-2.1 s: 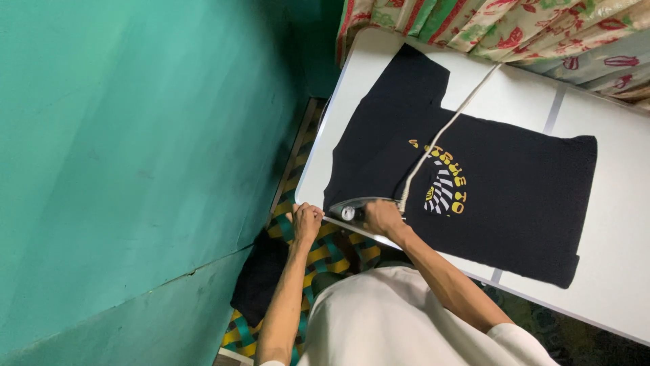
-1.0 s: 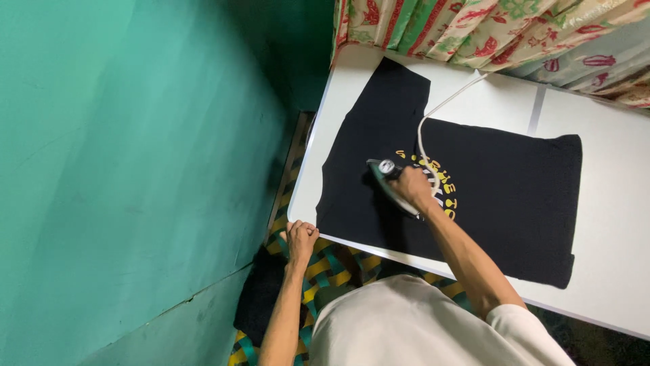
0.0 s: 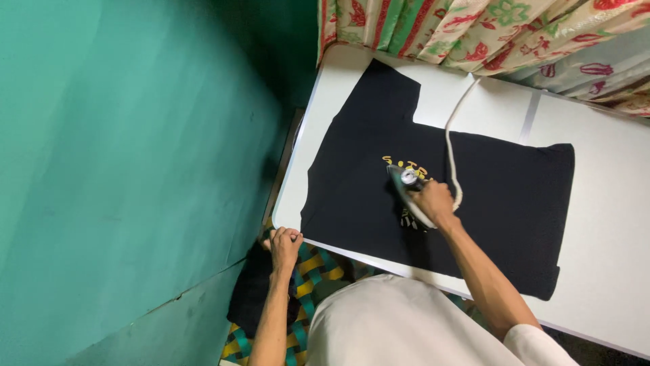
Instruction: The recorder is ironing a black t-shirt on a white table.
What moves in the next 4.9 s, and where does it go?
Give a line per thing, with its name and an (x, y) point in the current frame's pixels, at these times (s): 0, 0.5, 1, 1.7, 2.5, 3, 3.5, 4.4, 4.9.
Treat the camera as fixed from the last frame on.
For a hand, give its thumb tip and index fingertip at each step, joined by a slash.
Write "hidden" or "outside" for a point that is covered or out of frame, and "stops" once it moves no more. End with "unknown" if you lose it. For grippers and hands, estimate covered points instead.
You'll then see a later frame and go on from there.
clothes iron with white cord: (415, 195) (353, 233) (376, 219) (381, 219) (387, 190) (390, 174) (408, 192) (378, 224) (389, 233)
left hand: (303, 236)/(299, 237) (303, 235)/(299, 237) (302, 234)/(299, 237) (301, 235)/(299, 237) (302, 232)/(297, 234) (299, 235)/(295, 236) (298, 235)/(294, 237) (294, 233)/(291, 232) (332, 227)/(333, 212)
right hand: (407, 196)/(422, 196) (354, 251)/(362, 242) (365, 221)/(380, 221) (371, 220)/(386, 221) (379, 190)/(390, 191) (383, 175)/(396, 175) (399, 194)/(415, 193) (372, 226)/(384, 226) (385, 239)/(392, 238)

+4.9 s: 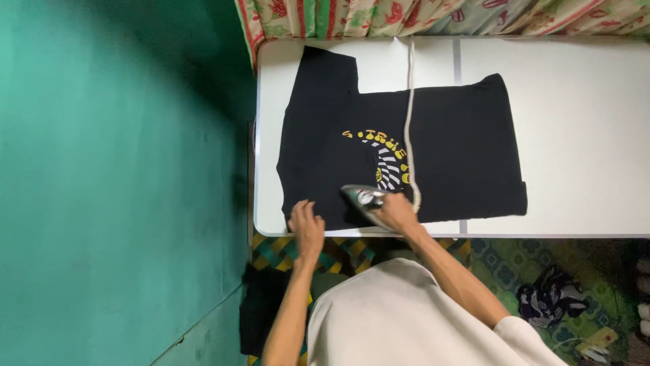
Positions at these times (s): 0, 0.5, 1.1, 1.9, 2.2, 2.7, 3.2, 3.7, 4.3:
clothes iron with white cord: (373, 205) (454, 194) (466, 196) (516, 190) (525, 180) (358, 217) (397, 183) (379, 168) (350, 174)
left hand: (318, 217)/(315, 202) (350, 222)/(324, 198) (409, 211)/(384, 190) (421, 215)/(402, 192) (357, 219)/(337, 206) (300, 233)/(296, 236) stops
right hand: (370, 212)/(377, 210) (448, 192)/(458, 193) (464, 202)/(466, 201) (512, 191)/(519, 191) (517, 183)/(528, 183) (359, 230)/(366, 221) (390, 183)/(403, 182) (372, 169)/(389, 165) (352, 179)/(361, 173)

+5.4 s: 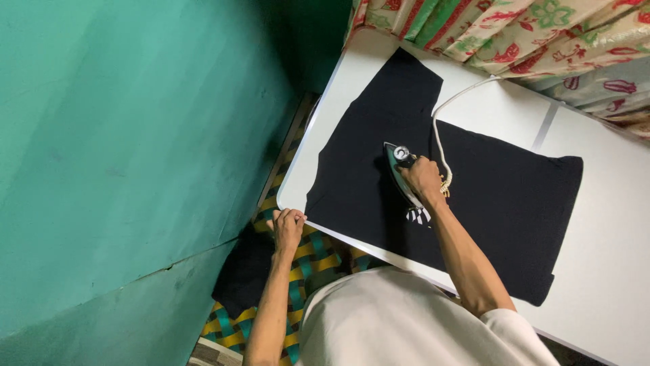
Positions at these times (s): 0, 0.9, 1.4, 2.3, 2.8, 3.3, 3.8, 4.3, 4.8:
clothes iron with white cord: (406, 172) (372, 217) (423, 208) (529, 255) (485, 249) (584, 259) (645, 227) (638, 228) (624, 231)
left hand: (306, 218)/(303, 220) (305, 217)/(303, 219) (306, 216)/(302, 216) (363, 231)/(346, 193) (429, 243)/(408, 212) (427, 244)/(396, 213) (473, 250)/(468, 224) (496, 249)/(494, 223) (501, 261)/(506, 240)
right hand: (401, 169)/(414, 172) (372, 228)/(384, 223) (418, 209)/(428, 213) (530, 253)/(535, 260) (479, 255)/(484, 255) (582, 251)/(586, 263) (649, 224)/(642, 241) (639, 233)/(632, 243) (569, 259)/(583, 248)

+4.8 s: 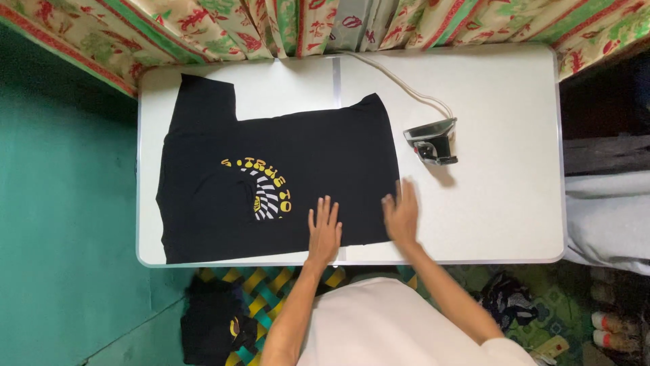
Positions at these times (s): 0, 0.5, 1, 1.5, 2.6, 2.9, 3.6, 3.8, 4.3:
left hand: (341, 223)/(338, 203) (321, 229)/(309, 207) (262, 238)/(240, 223) (221, 253)/(200, 238) (214, 244)/(195, 227) (215, 244)/(196, 226) (217, 246)/(193, 227) (218, 236)/(204, 219) (227, 194)/(220, 171)
right hand: (387, 197)/(397, 181) (355, 226)/(361, 201) (352, 228)/(358, 203) (336, 234)/(341, 210) (225, 201)/(219, 182) (210, 211)/(197, 193) (241, 178)/(240, 155) (218, 232)/(210, 213) (234, 202)/(243, 179)

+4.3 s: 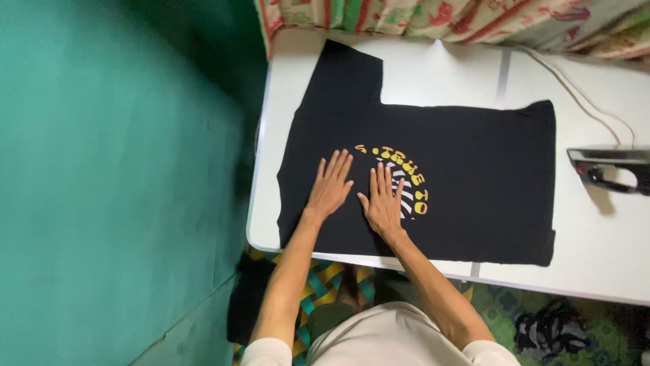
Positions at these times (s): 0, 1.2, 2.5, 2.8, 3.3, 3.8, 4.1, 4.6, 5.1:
black t-shirt with yellow and white print: (416, 175) (416, 175) (427, 166) (426, 169) (431, 174) (433, 176) (431, 174) (431, 172) (428, 168)
left hand: (351, 182)/(351, 156) (334, 225)/(327, 201) (304, 233)/(298, 227) (302, 233)/(300, 230) (301, 236)/(299, 234) (299, 241)/(300, 240) (299, 243)/(300, 241) (397, 231)/(386, 211) (417, 250)/(392, 207)
right hand: (358, 193)/(371, 169) (402, 229)/(409, 206) (363, 140)/(366, 136) (411, 193)/(410, 191) (413, 250)/(416, 250) (416, 251)/(420, 253) (413, 253)/(417, 253) (408, 193)/(412, 201) (412, 188)/(413, 194)

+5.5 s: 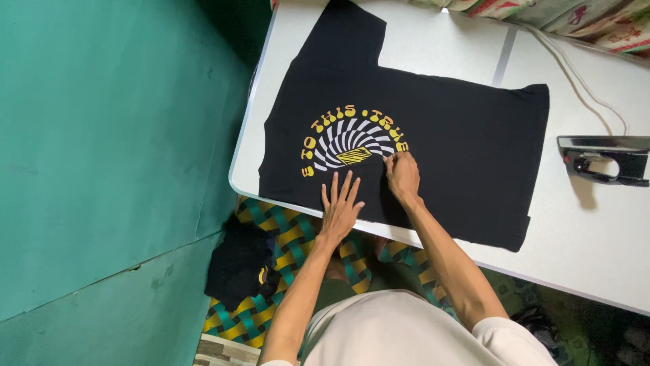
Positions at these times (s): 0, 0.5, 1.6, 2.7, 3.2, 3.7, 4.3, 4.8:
left hand: (363, 203)/(359, 178) (371, 213)/(362, 180) (318, 203)/(295, 178) (294, 196)/(292, 178) (307, 198)/(305, 177) (348, 209)/(340, 179) (294, 207)/(281, 184) (338, 203)/(337, 181)
right hand: (386, 158)/(390, 162) (375, 157)/(380, 156) (354, 195)/(370, 164) (323, 195)/(317, 175) (369, 184)/(382, 159) (358, 186)/(375, 158) (333, 200)/(348, 167) (335, 199)/(348, 166)

